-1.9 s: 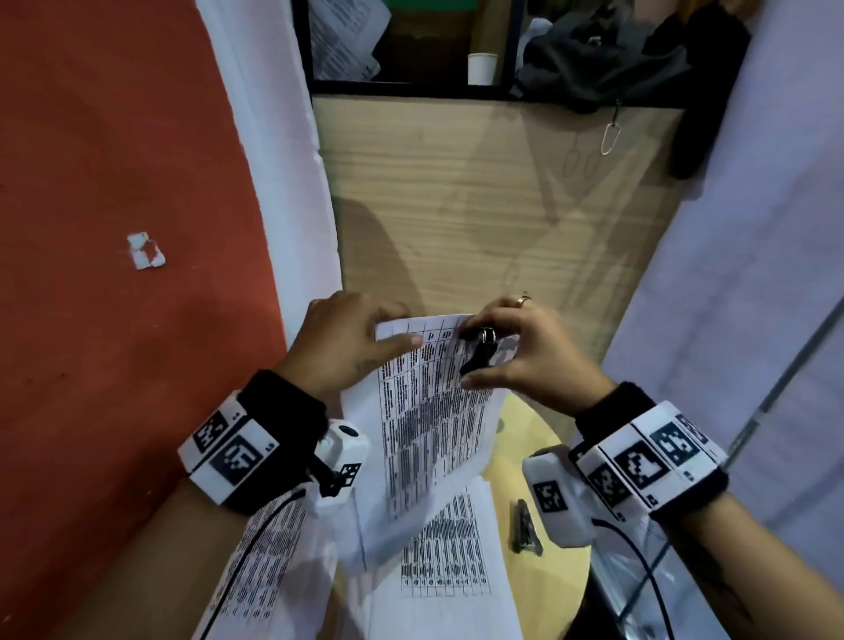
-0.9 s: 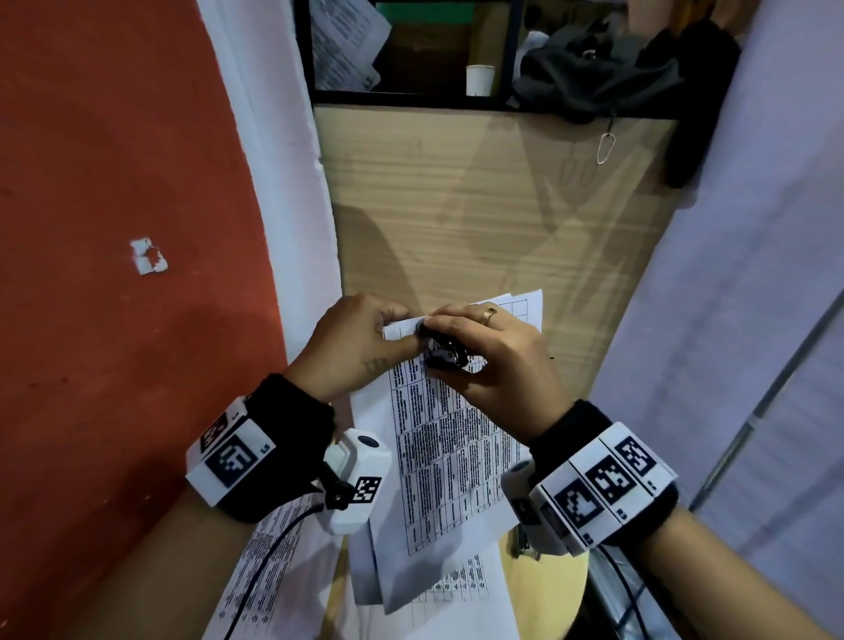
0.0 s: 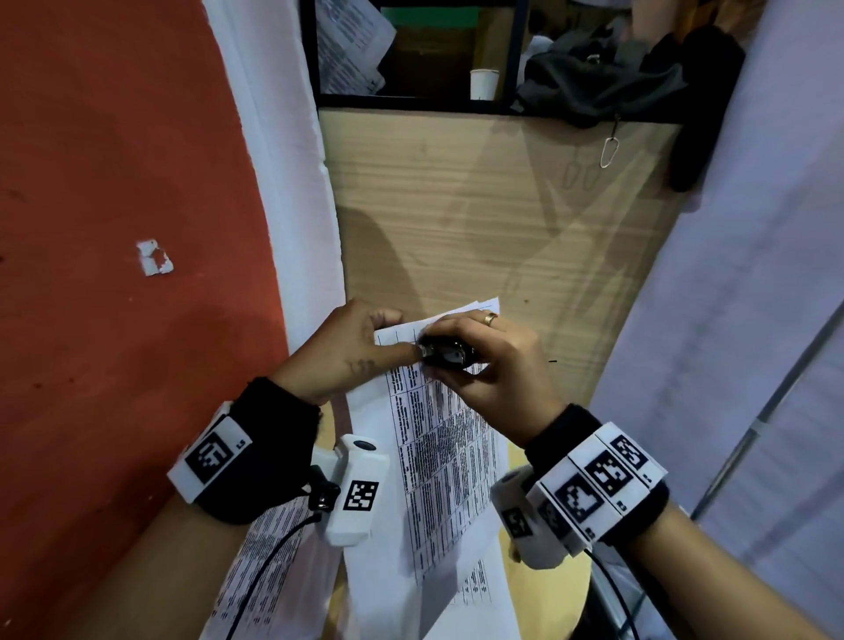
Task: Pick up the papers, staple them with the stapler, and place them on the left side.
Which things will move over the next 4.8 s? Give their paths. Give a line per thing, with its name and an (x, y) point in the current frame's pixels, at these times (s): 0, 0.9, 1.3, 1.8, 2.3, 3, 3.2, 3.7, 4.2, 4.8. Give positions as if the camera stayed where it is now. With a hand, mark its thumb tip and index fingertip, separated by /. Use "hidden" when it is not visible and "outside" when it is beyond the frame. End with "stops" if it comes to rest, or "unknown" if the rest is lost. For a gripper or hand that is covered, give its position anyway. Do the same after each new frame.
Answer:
small black stapling tool: (447, 351) (473, 336) (475, 336) (500, 400) (482, 431) (495, 511) (496, 545) (481, 570) (494, 570) (494, 570)
set of printed sheets: (433, 455) (442, 428) (428, 436) (419, 441) (400, 422) (323, 472) (320, 484) (324, 478) (275, 566) (275, 566)
set of printed sheets: (477, 610) (477, 610) (477, 610) (477, 610) (477, 610) (477, 610) (477, 610) (477, 610) (477, 610) (464, 469)
left hand: (433, 349)/(427, 348) (448, 341)/(443, 332) (445, 340)/(444, 343) (419, 342)/(407, 349) (370, 364)/(355, 364) (298, 453)/(282, 448) (274, 481)/(282, 458) (277, 459)/(299, 428) (414, 554)/(389, 515) (407, 506)/(388, 517)
right hand: (424, 364)/(427, 335) (432, 353)/(450, 332) (435, 341)/(455, 332) (473, 411)/(490, 402) (468, 460)/(460, 426) (476, 520)/(486, 508) (473, 557)/(486, 545) (458, 584)/(467, 579) (473, 568)/(485, 570) (471, 564)/(484, 569)

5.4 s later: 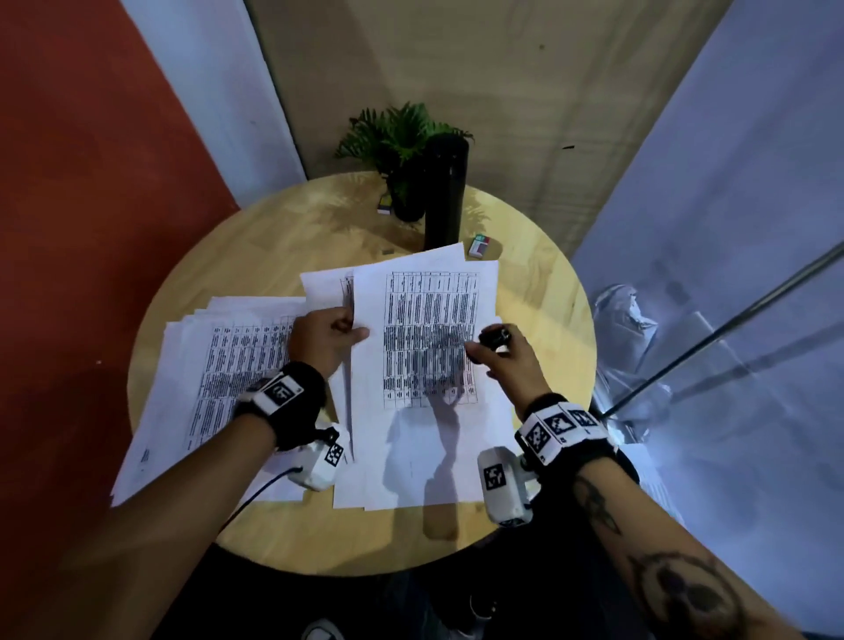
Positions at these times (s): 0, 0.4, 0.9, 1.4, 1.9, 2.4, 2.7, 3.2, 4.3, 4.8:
small black stapling tool: (493, 339) (461, 274) (459, 221) (536, 98) (518, 47) (338, 97) (349, 105) (347, 138) (393, 34) hidden
set of printed sheets: (425, 369) (424, 321) (413, 283) (427, 324) (402, 296) (403, 344) (405, 345) (377, 347) (389, 355) (397, 318)
left hand: (368, 333)/(356, 335) (363, 310)/(354, 309) (336, 238)/(248, 137) (352, 149)/(345, 148) (292, 106)/(290, 142) (297, 75)/(317, 90) (314, 77)/(339, 75) (291, 57)/(277, 128) (285, 71)/(331, 29) (277, 59)/(312, 57)
right hand: (466, 345)/(482, 339) (437, 312)/(437, 266) (413, 289)/(411, 221) (454, 227)/(446, 159) (370, 203)/outside (255, 185)/outside (282, 197)/outside (273, 199)/(225, 21) (246, 151)/outside unknown

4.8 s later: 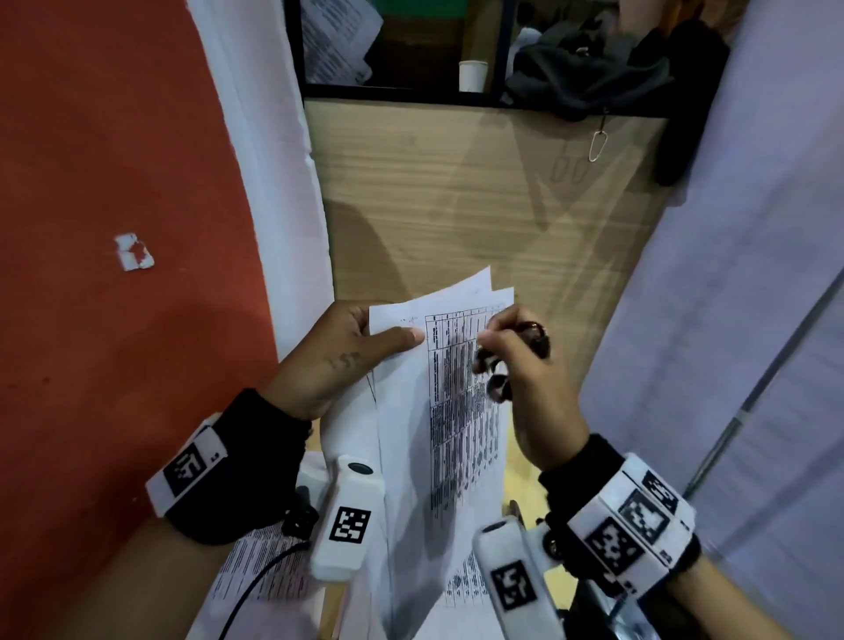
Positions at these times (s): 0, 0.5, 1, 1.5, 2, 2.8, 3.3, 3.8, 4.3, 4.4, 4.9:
small black stapling tool: (525, 344) (474, 352) (454, 374) (480, 368) (497, 387) (499, 332) (531, 323) (447, 346) (444, 344) (443, 343) (441, 350)
set of printed sheets: (438, 435) (422, 442) (409, 433) (421, 420) (420, 409) (421, 417) (425, 421) (421, 436) (426, 449) (422, 449) (410, 454)
left hand: (427, 335)/(432, 333) (431, 341)/(422, 347) (424, 344)/(395, 363) (440, 332)/(418, 347) (411, 328)/(401, 336) (437, 337)/(418, 329) (433, 332)/(397, 336) (433, 332)/(408, 335) (436, 330)/(412, 336) (434, 329)/(415, 334) (425, 346)/(415, 338)
right hand: (470, 335)/(488, 342) (431, 350)/(439, 354) (430, 345)/(434, 347) (439, 357)/(441, 363) (482, 398)/(480, 405) (470, 336)/(468, 333) (480, 309)/(500, 318) (423, 364)/(429, 310) (423, 361)/(426, 309) (421, 358)/(425, 309) (424, 353)/(419, 323)

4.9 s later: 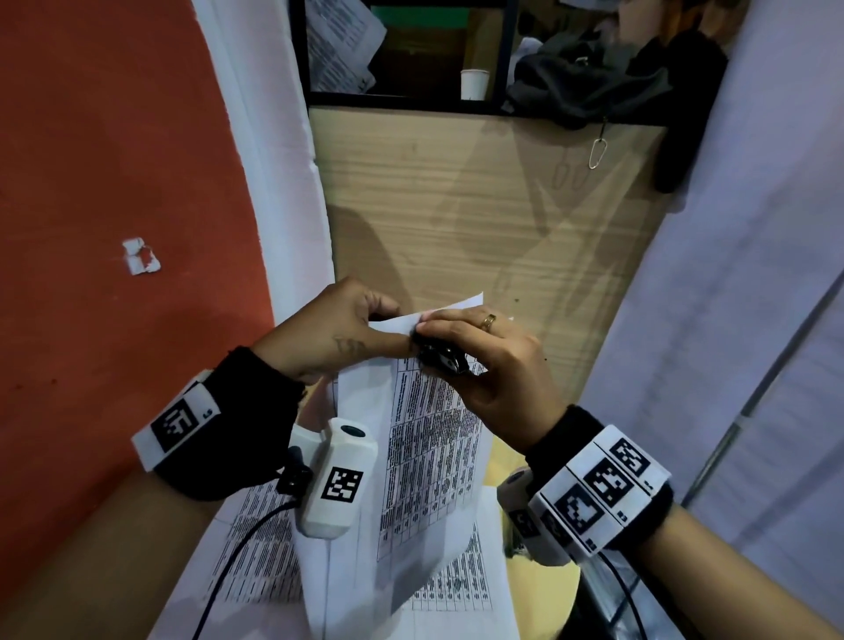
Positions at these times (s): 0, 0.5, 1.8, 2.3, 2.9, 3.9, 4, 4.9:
small black stapling tool: (442, 354) (455, 342) (494, 364) (517, 361) (497, 406) (461, 601) (464, 599) (470, 571)
set of printed sheets: (411, 455) (420, 447) (405, 416) (432, 364) (352, 404) (256, 539) stops
set of printed sheets: (455, 591) (455, 591) (455, 591) (455, 591) (455, 591) (455, 591) (455, 591) (447, 449)
left hand: (426, 349)/(416, 342) (426, 334)/(428, 331) (416, 342)/(407, 340) (346, 343)/(341, 318) (296, 382)/(289, 366) (353, 503)/(337, 481) (385, 523)/(361, 500) (391, 518)/(387, 510)
right hand: (425, 356)/(420, 327) (423, 359)/(430, 319) (471, 390)/(474, 360) (512, 382)/(496, 349) (478, 413)/(483, 400) (445, 611)/(458, 606) (449, 608)/(463, 595) (446, 578)/(462, 572)

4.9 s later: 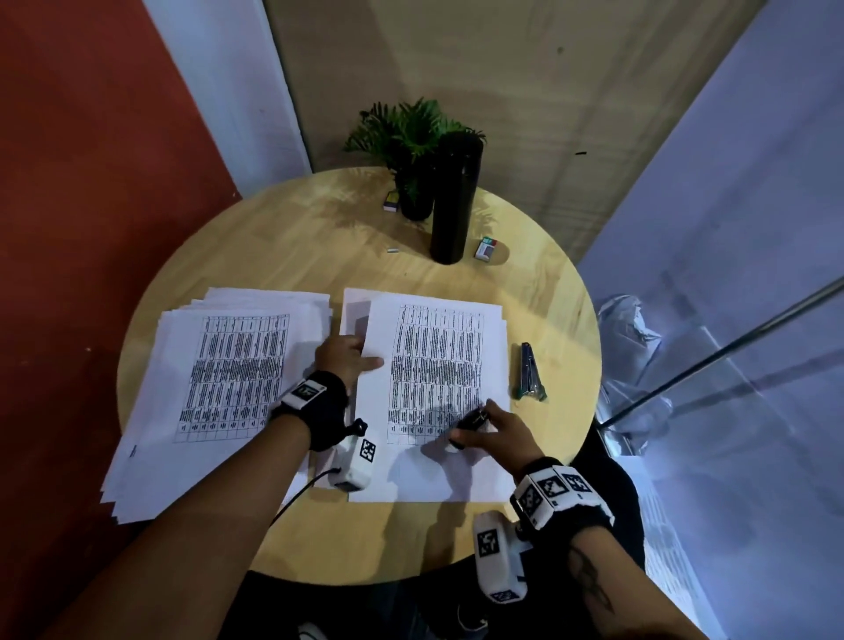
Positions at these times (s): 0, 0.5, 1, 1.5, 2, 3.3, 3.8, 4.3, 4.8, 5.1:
small black stapling tool: (471, 424) (473, 296) (495, 250) (618, 141) (787, 69) hidden hidden (546, 73) (511, 93) (472, 84)
set of printed sheets: (429, 392) (425, 331) (415, 322) (413, 323) (333, 284) (384, 411) (389, 448) (369, 387) (366, 395) (314, 372)
left hand: (380, 364)/(374, 354) (366, 328)/(364, 312) (324, 259)/(245, 211) (277, 92)/(274, 53) outside outside/(514, 28) outside/(508, 43) (507, 76)/(483, 19) (457, 109)/(444, 68) (443, 111)/(445, 87)
right hand: (443, 435)/(462, 422) (447, 330)/(457, 289) (451, 297)/(470, 239) (528, 275)/(516, 149) (630, 246)/(639, 123) unknown

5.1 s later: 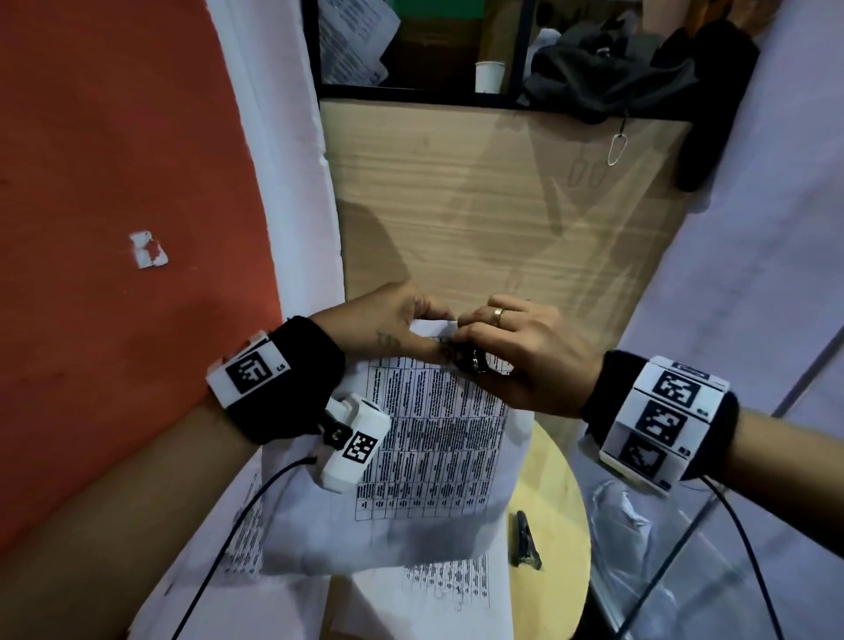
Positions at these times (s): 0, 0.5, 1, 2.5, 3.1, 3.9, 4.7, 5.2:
small black stapling tool: (468, 355) (481, 352) (438, 382) (443, 354) (447, 369) (454, 360) (536, 348) (476, 350)
set of printed sheets: (411, 445) (419, 432) (383, 437) (426, 444) (413, 450) (432, 435) (439, 434) (416, 444)
left hand: (459, 361)/(460, 355) (440, 339)/(431, 342) (412, 387)/(414, 369) (433, 364)/(430, 357) (423, 376)/(428, 362) (430, 366)/(437, 356) (436, 352)/(434, 355) (432, 337)/(435, 347)
right hand: (455, 354)/(453, 337) (455, 365)/(467, 333) (423, 411)/(421, 375) (433, 371)/(423, 331) (430, 368)/(419, 348) (436, 356)/(433, 345) (504, 352)/(513, 337) (424, 343)/(441, 344)

